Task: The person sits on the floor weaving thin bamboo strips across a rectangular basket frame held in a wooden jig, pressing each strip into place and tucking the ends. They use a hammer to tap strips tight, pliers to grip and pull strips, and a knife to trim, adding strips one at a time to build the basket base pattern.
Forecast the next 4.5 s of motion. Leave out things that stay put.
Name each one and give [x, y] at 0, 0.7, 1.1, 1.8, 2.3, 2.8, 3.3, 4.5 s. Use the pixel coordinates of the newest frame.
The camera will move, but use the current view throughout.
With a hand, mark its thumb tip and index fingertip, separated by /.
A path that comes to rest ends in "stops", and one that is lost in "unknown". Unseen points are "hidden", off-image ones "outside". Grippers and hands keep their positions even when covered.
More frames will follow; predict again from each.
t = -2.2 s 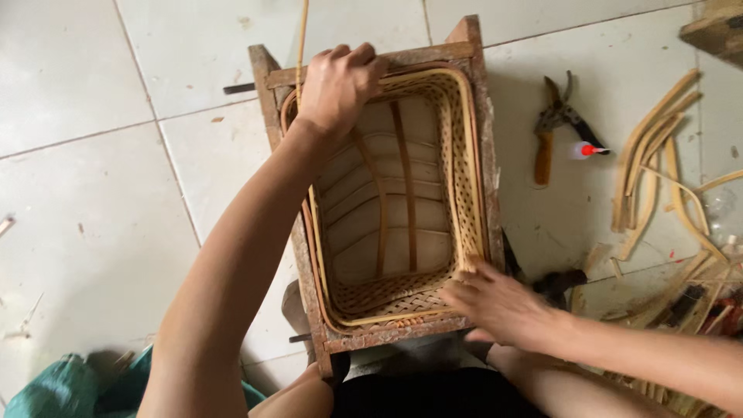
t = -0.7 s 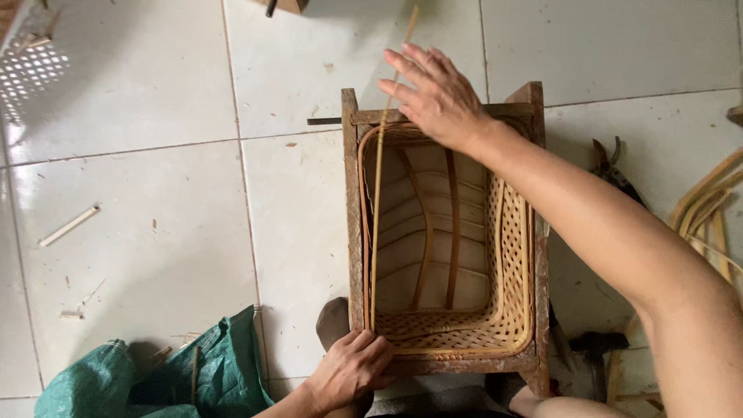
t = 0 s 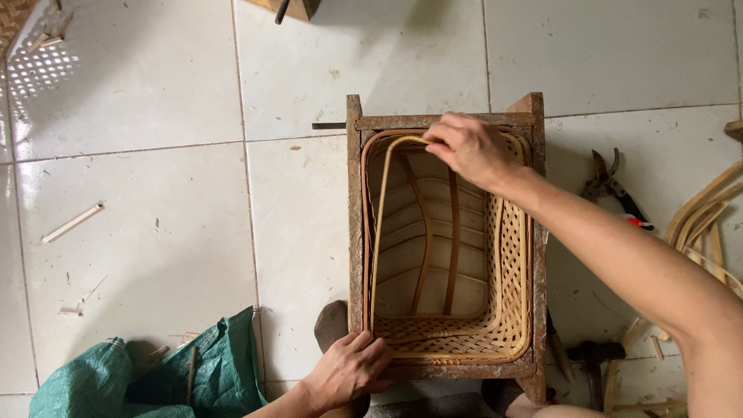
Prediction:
long thin bamboo rim strip: [383, 186] [386, 136] [395, 136] [414, 140] [417, 140] [416, 142] [419, 140] [459, 141]
left hand: [391, 382]/[385, 354] [388, 162]/[363, 129] [376, 155]/[369, 140] [380, 164]/[374, 150] [381, 161]/[377, 148] [383, 160]/[377, 147] [382, 165]/[374, 145] [444, 146]/[439, 141]
right hand: [427, 150]/[431, 144] [419, 147]/[416, 141] [433, 137]/[437, 129] [520, 160]/[558, 109] [465, 144]/[463, 130] [464, 147]/[468, 138] [461, 141]/[466, 137] [581, 117]/[581, 85]

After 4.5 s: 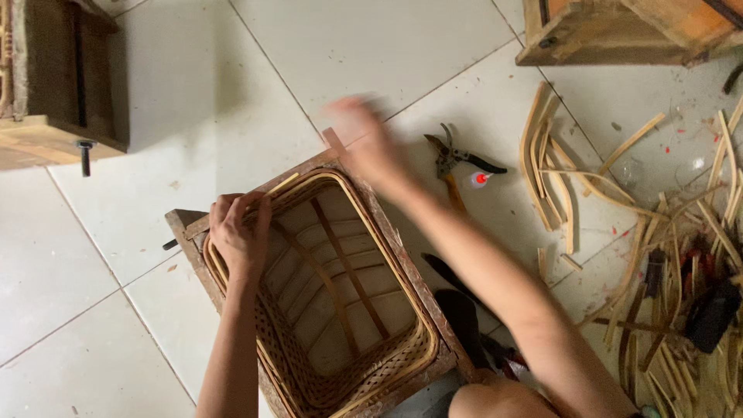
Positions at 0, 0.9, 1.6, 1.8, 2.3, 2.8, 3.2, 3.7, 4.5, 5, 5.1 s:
long thin bamboo rim strip: [276, 188] [279, 180] [280, 174] [278, 175] [276, 179] [277, 179] [268, 179] [265, 180] [287, 180] stops
pruning shears with orange and black handles: [453, 160] [427, 90] [348, 224] [327, 221] [307, 220] [305, 220] [305, 216] [309, 215] [388, 100] [370, 137] [362, 149]
left hand: [265, 199]/[259, 197] [268, 194]/[260, 191] [270, 183]/[264, 178] [271, 183]/[263, 179] [271, 185]/[263, 177] [271, 186]/[264, 179] [262, 184]/[247, 178] [262, 186]/[242, 184] [264, 188]/[267, 178] [269, 194]/[273, 182] [271, 195]/[273, 185]
right hand: [342, 127]/[322, 106] [413, 96]/[417, 81] [337, 239]/[355, 231] [316, 234]/[321, 212] [296, 229]/[296, 185] [295, 226]/[296, 187] [290, 221]/[314, 222] [291, 219]/[332, 187] [371, 111]/[393, 86] [363, 115]/[369, 90] [322, 147]/[322, 133]

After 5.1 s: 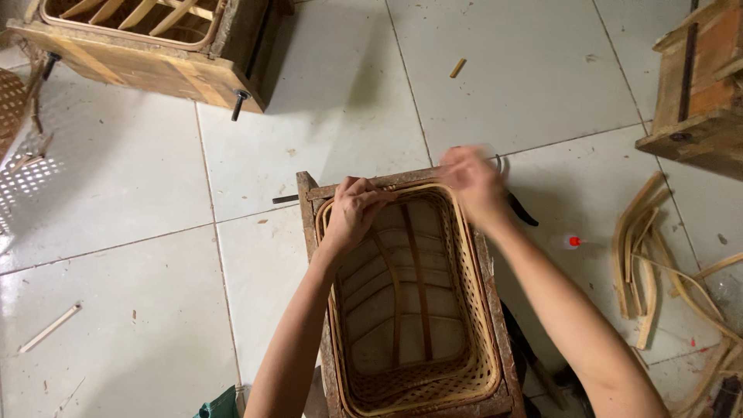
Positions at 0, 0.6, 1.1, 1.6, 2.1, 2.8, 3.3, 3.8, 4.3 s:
long thin bamboo rim strip: [404, 190] [391, 206] [395, 208] stops
left hand: [386, 201]/[392, 193] [381, 211]/[385, 196] [384, 213]/[391, 207] [383, 215]/[391, 208] [382, 216]/[390, 208] [391, 219]/[389, 209] stops
right hand: [441, 174]/[447, 162] [403, 201]/[398, 202] [411, 206]/[397, 203] [408, 206]/[400, 205] [404, 209]/[401, 206] [405, 211]/[402, 206] [407, 206]/[396, 205] [412, 206]/[398, 206] [404, 208]/[398, 206]

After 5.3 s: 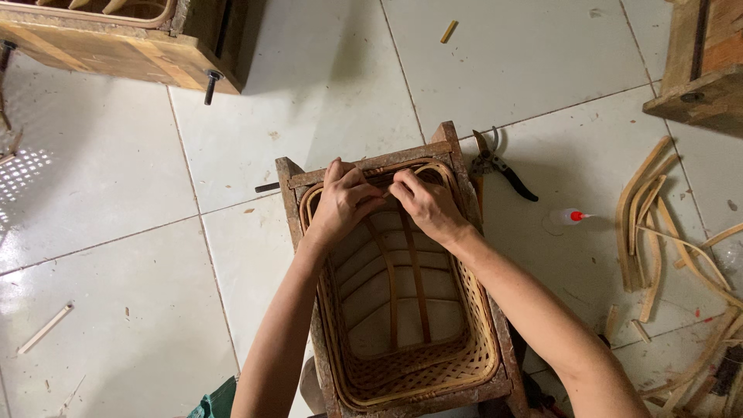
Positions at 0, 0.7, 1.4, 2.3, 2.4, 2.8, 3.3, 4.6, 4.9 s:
long thin bamboo rim strip: [388, 193] [407, 178] [407, 182] [408, 178] [408, 178] [409, 175] [412, 172] [403, 172] [405, 178]
left hand: [381, 202]/[377, 191] [387, 196]/[382, 188] [387, 198]/[382, 190] [390, 187]/[387, 184] [391, 193]/[385, 187] [391, 189]/[386, 184] [388, 194]/[382, 184] [385, 184]/[378, 180] [388, 197]/[382, 188]
right hand: [405, 189]/[392, 191] [449, 174]/[450, 159] [477, 319]/[477, 315] [353, 409]/[365, 393] [355, 411]/[373, 393] [362, 402]/[376, 391] [403, 175]/[399, 172] [363, 244]/[356, 252] [329, 285]/[339, 287]

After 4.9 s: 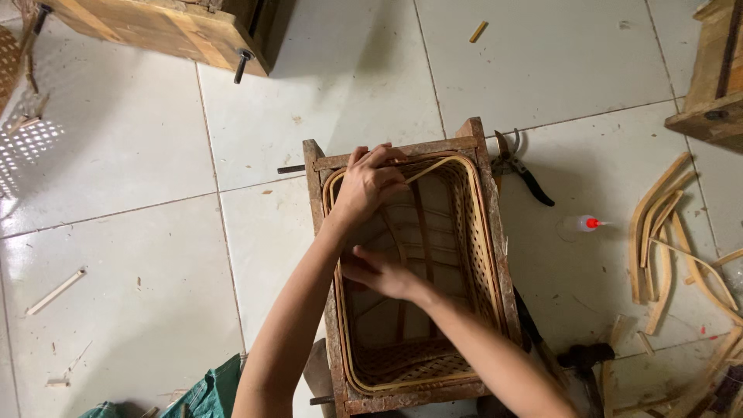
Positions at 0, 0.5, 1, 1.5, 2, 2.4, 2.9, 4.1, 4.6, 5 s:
long thin bamboo rim strip: [424, 172] [424, 170] [421, 171] [420, 170] [426, 170] [426, 169] [421, 171] [422, 168] [419, 166] [406, 168]
left hand: [406, 189]/[400, 180] [404, 186]/[399, 178] [403, 187]/[399, 178] [399, 182]/[397, 175] [405, 185]/[397, 177] [403, 186]/[396, 177] [404, 182]/[398, 175] [397, 174]/[397, 160] stops
right hand: [342, 271]/[350, 275] [332, 266]/[334, 262] [340, 268]/[352, 270] [340, 269]/[345, 271] [490, 231]/[469, 214] [479, 232]/[468, 211] [475, 238]/[464, 216] [335, 292]/[340, 296] [339, 286]/[334, 287] [409, 177]/[413, 169]

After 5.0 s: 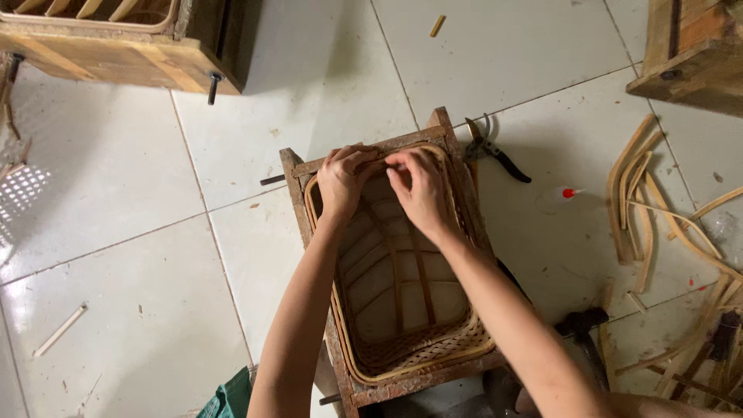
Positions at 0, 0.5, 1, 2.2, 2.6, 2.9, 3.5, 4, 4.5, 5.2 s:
long thin bamboo rim strip: [383, 160] [381, 160] [397, 155] [399, 157] [401, 159] [380, 159] [355, 171] stops
left hand: [375, 164]/[373, 151] [375, 165]/[369, 150] [377, 166]/[371, 159] [375, 165]/[375, 159] [382, 171]/[379, 164] [381, 172]/[377, 160] [308, 180]/[285, 175] [322, 198]/[293, 185] [318, 198]/[279, 181] [317, 192]/[304, 175]
right hand: [387, 169]/[389, 161] [389, 176]/[385, 162] [349, 259]/[344, 248] [335, 274]/[335, 263] [351, 279]/[347, 274] [399, 178]/[387, 158] [372, 174]/[373, 172] [376, 182]/[378, 177] [373, 175]/[373, 173] [377, 176]/[378, 172]

